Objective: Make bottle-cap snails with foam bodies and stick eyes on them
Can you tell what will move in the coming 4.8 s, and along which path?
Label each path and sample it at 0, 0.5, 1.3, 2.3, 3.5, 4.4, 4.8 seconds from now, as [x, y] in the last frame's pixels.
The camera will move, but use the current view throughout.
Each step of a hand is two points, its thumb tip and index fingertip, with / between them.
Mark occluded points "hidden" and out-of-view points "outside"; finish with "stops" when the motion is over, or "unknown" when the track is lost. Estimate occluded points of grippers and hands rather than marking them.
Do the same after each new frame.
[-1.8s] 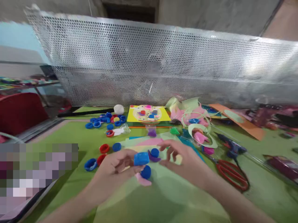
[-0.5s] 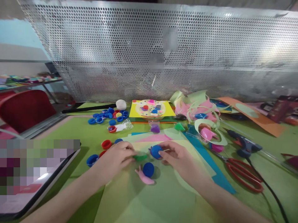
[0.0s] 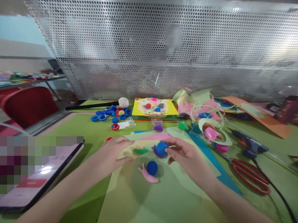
blue bottle cap: [162, 148] [161, 152] [155, 168] [157, 171] [156, 176] stops
green foam snail body: [141, 151] [141, 151] [141, 168] [152, 167] [156, 173] [159, 175] [160, 175]
left hand: [133, 157]/[135, 143] [136, 151]/[139, 151] [142, 162]/[148, 158] [140, 174]/[154, 151] [138, 169]/[153, 155] [141, 172]/[152, 165] [141, 170]/[153, 166]
right hand: [164, 149]/[161, 144] [163, 152]/[160, 147] [156, 169]/[158, 161] [160, 170]/[161, 165] [158, 175]/[161, 167] [159, 182]/[160, 170] [159, 181]/[160, 169]

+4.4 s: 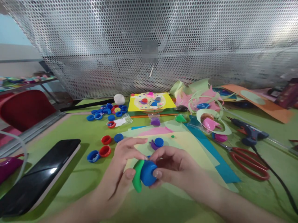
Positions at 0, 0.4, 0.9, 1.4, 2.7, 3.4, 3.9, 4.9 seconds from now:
blue bottle cap: [149, 173] [149, 173] [148, 172] [150, 166] [149, 166] [148, 169] [148, 171] [153, 161]
green foam snail body: [137, 175] [138, 175] [138, 173] [139, 163] [138, 164] [138, 170] [137, 171] [143, 158]
left hand: [132, 170]/[145, 161] [133, 168]/[146, 162] [133, 157]/[131, 173] [120, 152]/[128, 159] [130, 168]/[147, 143] [134, 162]/[145, 158] [124, 158]/[140, 153] [123, 146]/[124, 156]
right hand: [151, 178]/[154, 165] [151, 177]/[154, 164] [149, 175]/[153, 164] [151, 170]/[155, 160] [148, 174]/[153, 160] [150, 175]/[152, 163] [150, 175]/[153, 163] [153, 166]/[155, 153]

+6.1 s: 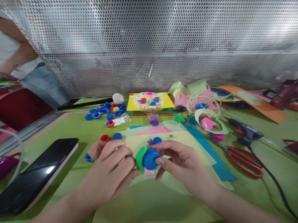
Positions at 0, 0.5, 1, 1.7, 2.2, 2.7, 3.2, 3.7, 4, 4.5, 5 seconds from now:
blue bottle cap: [151, 159] [151, 161] [148, 171] [151, 169] [151, 172] [151, 175] [151, 174] [152, 173] [152, 169] [152, 152] [151, 153]
green foam snail body: [140, 159] [139, 162] [136, 174] [141, 176] [144, 184] [145, 188] [144, 186] [145, 185] [145, 181] [144, 156] [142, 153]
left hand: [137, 166]/[132, 172] [139, 175]/[130, 177] [137, 196]/[128, 179] [140, 192]/[123, 177] [143, 200]/[138, 169] [137, 199]/[140, 176] [135, 199]/[142, 172] [138, 202]/[141, 172] [135, 199]/[139, 167] [148, 166]/[138, 155] [134, 153]/[132, 166]
right hand: [154, 162]/[151, 151] [153, 160]/[152, 153] [151, 170]/[150, 161] [150, 166]/[148, 160] [150, 164]/[147, 163] [148, 165]/[146, 167] [149, 165]/[146, 166] [150, 165]/[147, 164] [150, 162]/[148, 163] [154, 148]/[151, 144] [153, 153]/[152, 147]

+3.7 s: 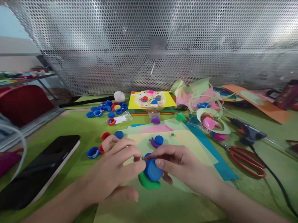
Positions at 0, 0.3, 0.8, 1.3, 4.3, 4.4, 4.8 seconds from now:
blue bottle cap: [154, 170] [154, 166] [154, 149] [152, 150] [146, 141] [146, 142] [138, 142]
green foam snail body: [147, 182] [147, 178] [145, 152] [143, 149] [142, 134] [142, 134] [135, 133]
left hand: [140, 198]/[143, 169] [137, 196]/[140, 164] [150, 163]/[140, 152] [136, 150]/[134, 162] unknown
right hand: [152, 162]/[149, 161] [152, 159]/[150, 160] [156, 146]/[153, 141] [155, 151]/[153, 144] [148, 154]/[143, 149] [148, 156]/[143, 150] [197, 129]/[193, 128]

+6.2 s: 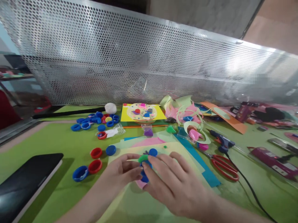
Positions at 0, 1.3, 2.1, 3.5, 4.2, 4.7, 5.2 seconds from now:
blue bottle cap: [146, 166] [178, 175] stops
green foam snail body: [143, 159] [187, 183] stops
tiny green foam bit: [165, 147] [166, 143] [170, 139] hidden [142, 159] [137, 156] [139, 160]
left hand: [146, 168]/[143, 159] [141, 169]/[141, 170] [137, 172]/[135, 149] [150, 177]/[157, 168] [140, 158]/[141, 160] [135, 155]/[140, 151] [141, 160]/[140, 168]
right hand: [148, 183]/[145, 168] [168, 144]/[166, 145] [169, 141]/[171, 141] [156, 168]/[153, 171] [170, 143]/[173, 152] [168, 149]/[160, 149] [164, 153]/[174, 160]

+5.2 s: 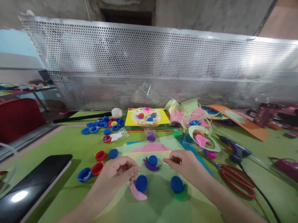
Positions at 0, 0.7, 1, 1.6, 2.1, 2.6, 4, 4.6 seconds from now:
tiny green foam bit: [138, 164] [141, 170] [142, 173] [142, 184] [160, 205] [159, 200] hidden [145, 188]
left hand: [139, 165]/[139, 173] [143, 169]/[144, 172] [143, 169]/[139, 182] [147, 187]/[141, 191] [159, 206]/[175, 194] outside/[170, 189] outside/[166, 195] [149, 190]/[151, 198]
right hand: [164, 159]/[175, 167] [169, 158]/[167, 163] [165, 162]/[177, 169] [159, 178]/[155, 156] [155, 207]/[150, 163] [156, 194]/[150, 162] [154, 202]/[144, 171] [172, 187]/[167, 168]

